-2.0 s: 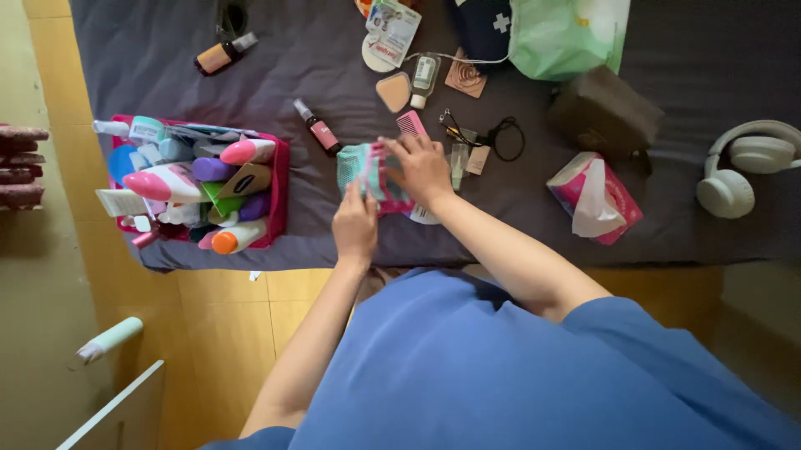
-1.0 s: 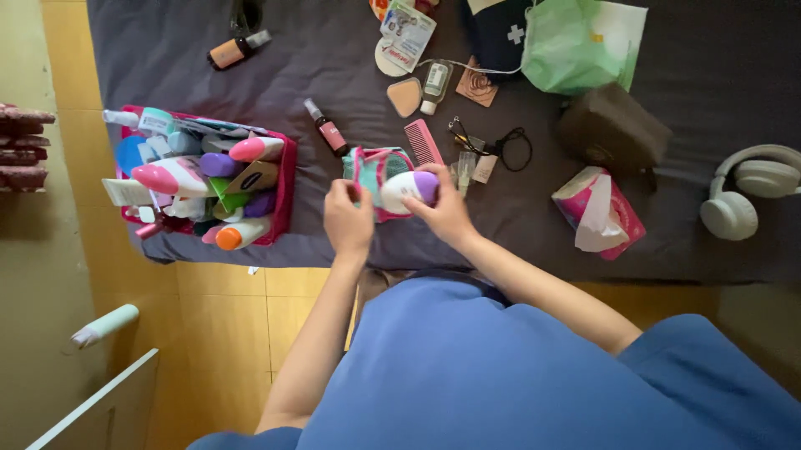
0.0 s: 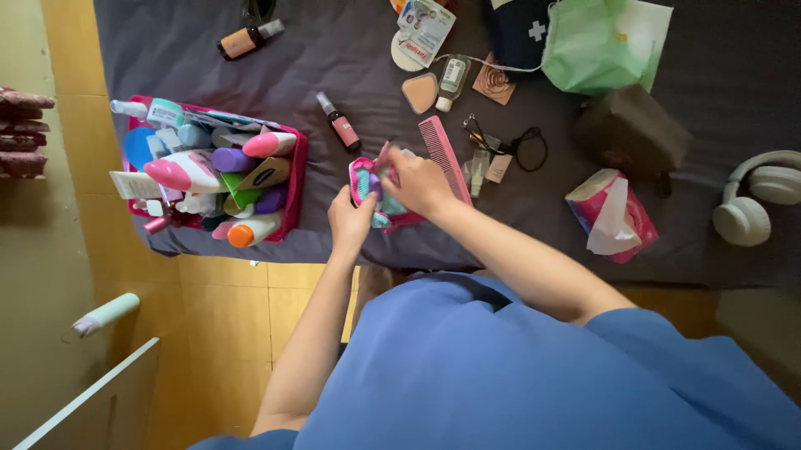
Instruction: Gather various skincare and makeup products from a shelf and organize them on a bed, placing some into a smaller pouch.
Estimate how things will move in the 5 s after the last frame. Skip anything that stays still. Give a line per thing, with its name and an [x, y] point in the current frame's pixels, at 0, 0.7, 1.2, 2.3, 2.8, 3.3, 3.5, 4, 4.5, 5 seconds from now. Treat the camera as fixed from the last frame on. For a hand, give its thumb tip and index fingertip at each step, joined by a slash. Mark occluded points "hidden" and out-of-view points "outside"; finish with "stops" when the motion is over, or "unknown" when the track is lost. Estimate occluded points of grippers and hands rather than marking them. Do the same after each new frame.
teal mesh pouch with pink trim: [383, 194] [399, 192] [377, 187] [372, 199] [382, 195] [382, 191] [384, 194] [372, 199] [376, 202] [369, 204]
peach makeup puff in clear case: [419, 93] [419, 93] [419, 93] [419, 93] [419, 93] [419, 91] [412, 106] [390, 159] hidden hidden
thin pink cosmetic pencil: [382, 155] [438, 113] [428, 136] stops
left hand: [371, 194]/[362, 195] [366, 186]/[365, 190] [347, 197]/[343, 201] [348, 192]/[337, 181] [362, 198]/[354, 190] [440, 211]/[392, 174] [406, 218]/[387, 185] [376, 216]/[363, 194] [390, 230]/[382, 203] [369, 234]/[363, 224]
right hand: [379, 186]/[383, 174] [427, 149]/[437, 111] [389, 195]/[398, 177] [384, 185]/[391, 174] [396, 184]/[405, 179] [423, 134]/[426, 95] [439, 127]/[434, 97] [411, 182]/[425, 162] [380, 209]/[373, 199] [401, 207]/[401, 204]

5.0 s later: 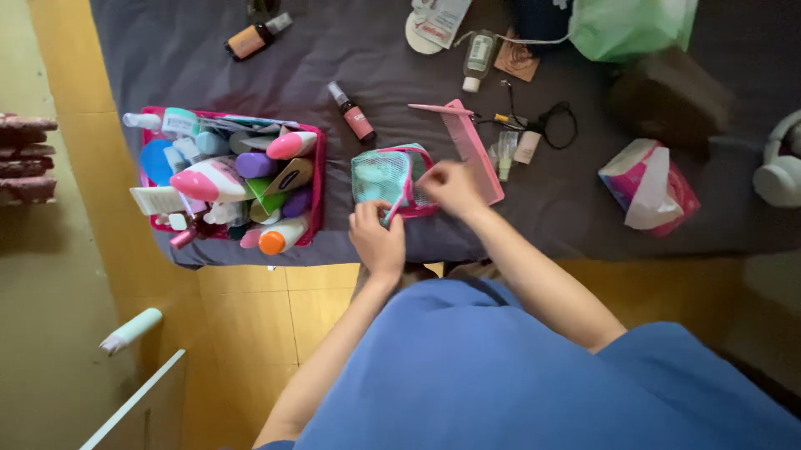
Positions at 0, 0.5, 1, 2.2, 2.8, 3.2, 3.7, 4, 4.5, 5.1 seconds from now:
teal mesh pouch with pink trim: [392, 183] [406, 177] [385, 195] [393, 195] [398, 194] [394, 193] [393, 187] [382, 183] [375, 182] [376, 177]
dark spray bottle with pink label: [353, 115] [353, 115] [342, 114] [430, 212] hidden hidden hidden hidden hidden [426, 200]
left hand: [395, 214]/[387, 204] [388, 200]/[383, 200] [367, 219]/[363, 217] [421, 220]/[410, 214] [389, 221]/[370, 221] [396, 219]/[358, 211] [420, 220]/[407, 203] [412, 200]/[398, 178] [384, 199]/[372, 182] [369, 205]/[367, 185]
right hand: [423, 185]/[422, 182] [497, 149]/[515, 122] [343, 129]/[345, 105] [421, 222]/[421, 216] [413, 216]/[417, 210] [433, 197]/[426, 194] [428, 175]/[434, 165] [404, 187]/[408, 173] [400, 174]/[400, 167] [403, 175]/[409, 153]

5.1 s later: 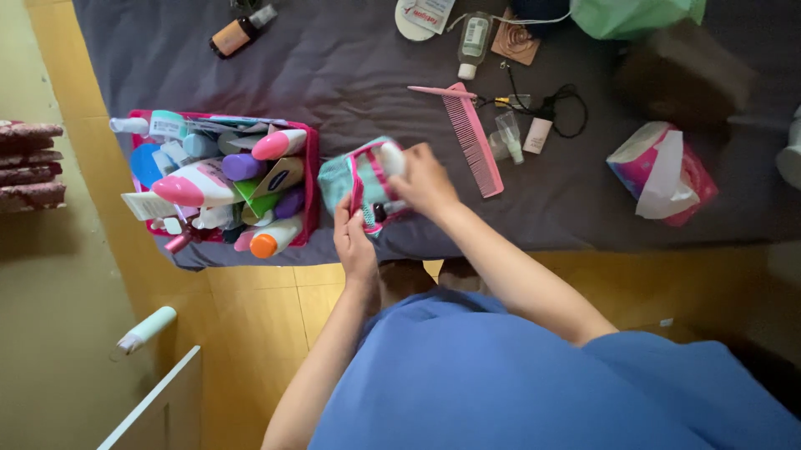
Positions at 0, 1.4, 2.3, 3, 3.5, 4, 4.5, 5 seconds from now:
teal mesh pouch with pink trim: [364, 185] [400, 221] [408, 223] [406, 254] [445, 254] [469, 273] [465, 306] [433, 286]
white deodorant with purple cap: [393, 162] [417, 201] [409, 196] [411, 217] stops
pale pink makeup stick: [537, 135] [537, 135] [537, 135] [537, 135] [563, 170] [569, 175] hidden hidden
left hand: [357, 213]/[355, 192] [405, 192]/[382, 156] [406, 199]/[404, 167] [410, 215]/[402, 202] [396, 212]/[383, 207] [398, 239]/[402, 215] [423, 237]/[421, 231] [422, 239]/[420, 237]
right hand: [393, 183]/[402, 159] [421, 180]/[429, 157] [418, 190]/[422, 192] [446, 206]/[458, 200] [560, 153]/[567, 156] [559, 164]/[569, 127] [433, 229]/[426, 214] [423, 213]/[421, 206]

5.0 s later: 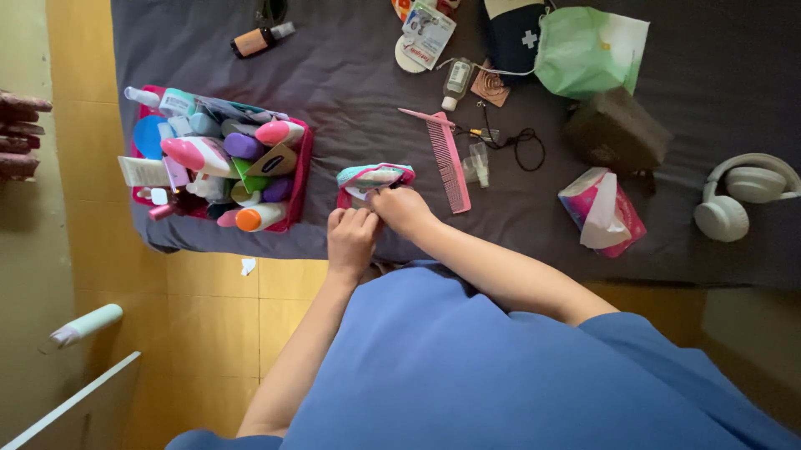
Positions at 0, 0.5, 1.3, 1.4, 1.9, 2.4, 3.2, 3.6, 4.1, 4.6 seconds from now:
teal mesh pouch with pink trim: [374, 188] [358, 189] [347, 193] [338, 204] [358, 230] stops
pale pink makeup stick: hidden hidden hidden [384, 199] [381, 176] [390, 171] [442, 214] [449, 225] [465, 236] [475, 234]
left hand: [376, 224]/[374, 222] [377, 226]/[373, 215] [379, 229]/[372, 221] [382, 226]/[372, 207] [389, 188]/[384, 167] [390, 169]/[385, 150] [439, 224]/[429, 198] [444, 237]/[438, 208] [449, 238]/[452, 210] [461, 239]/[463, 211]
right hand: [379, 204]/[378, 198] [454, 161]/[462, 166] [393, 210]/[379, 197] [390, 209]/[379, 187] [395, 175]/[387, 158] [423, 153]/[422, 163] [437, 232]/[440, 175] [450, 244]/[445, 190] [460, 238]/[464, 159] [450, 239]/[493, 185]

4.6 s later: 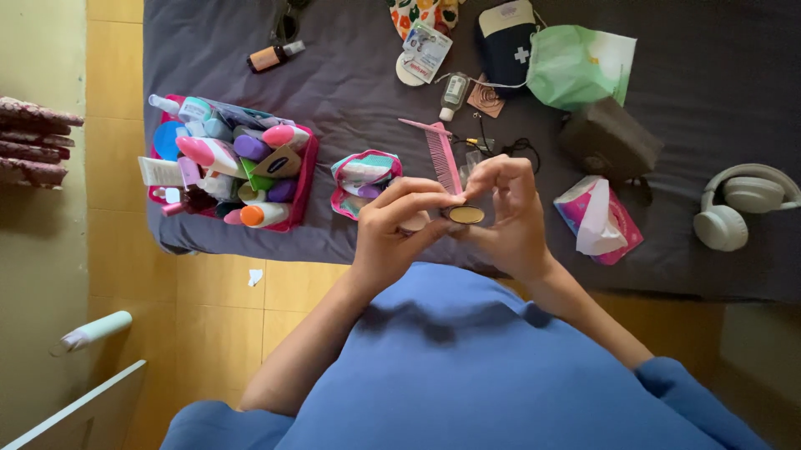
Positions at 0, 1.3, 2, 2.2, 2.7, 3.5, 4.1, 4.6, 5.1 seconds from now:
teal mesh pouch with pink trim: [365, 184] [365, 184] [365, 184] [365, 184] [391, 177] [382, 184] [378, 184] [375, 187] [381, 191]
pale pink makeup stick: [463, 215] [452, 177] [445, 201] [441, 189] [411, 201] [396, 213] hidden hidden hidden
small clear tube with white cap: [471, 168] [471, 168] [471, 168] [471, 168] [471, 168] [471, 168] [476, 161] [379, 201] hidden
left hand: [452, 225]/[454, 198] [403, 177]/[400, 170] [423, 182]/[431, 175] [419, 179]/[421, 160] [386, 226]/[395, 216] [391, 233]/[393, 222] [385, 219]/[390, 213] [373, 231]/[377, 223] [380, 232]/[377, 223]
right hand: [442, 228]/[481, 178] [449, 215]/[455, 152] [446, 214]/[457, 172] [449, 203]/[454, 166] [408, 209]/[408, 191] [434, 183]/[448, 182] [493, 189]/[494, 185] [395, 220]/[387, 211] [420, 211]/[418, 207]

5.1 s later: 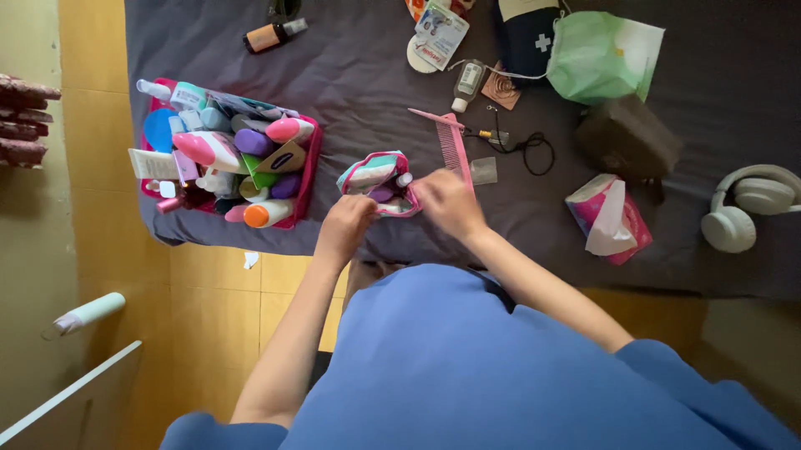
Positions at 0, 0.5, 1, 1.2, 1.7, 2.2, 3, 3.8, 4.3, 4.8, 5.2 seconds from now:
teal mesh pouch with pink trim: [379, 184] [373, 186] [373, 192] [373, 188] [372, 188] [372, 196] [372, 205] [377, 202] [378, 196] [376, 188] [377, 189]
small clear plastic packet: [483, 171] [485, 190] [487, 190] stops
thin pink cosmetic pencil: [437, 117] [437, 117] [421, 122] [404, 88] [387, 193] hidden hidden hidden hidden hidden hidden
bunch of printed sachets and card: [439, 36] [439, 36] [439, 36] [439, 36] hidden hidden [449, 61] [453, 84] stops
clear hand sanitizer bottle: [467, 85] [467, 85] [467, 85] [467, 85] [467, 85] [467, 85] [467, 85] [462, 88] [455, 113] [369, 176] [384, 165]
left hand: [375, 217]/[372, 208] [381, 223]/[387, 206] [378, 229]/[385, 215] [384, 225]/[386, 217] [384, 227]/[388, 217] [382, 228]/[385, 223] [389, 238]/[386, 235] [391, 243]/[387, 232] [383, 237]/[382, 229] [375, 234]/[378, 222] [379, 224]/[378, 215]
right hand: [416, 193]/[414, 189] [484, 189]/[502, 176] [452, 133]/[449, 124] [447, 129]/[454, 124] [404, 215]/[404, 207] [404, 217]/[392, 202] [430, 88]/[430, 73] [461, 130]/[476, 89] [467, 144]/[447, 142] [391, 217]/[373, 199] [405, 195]/[394, 184]

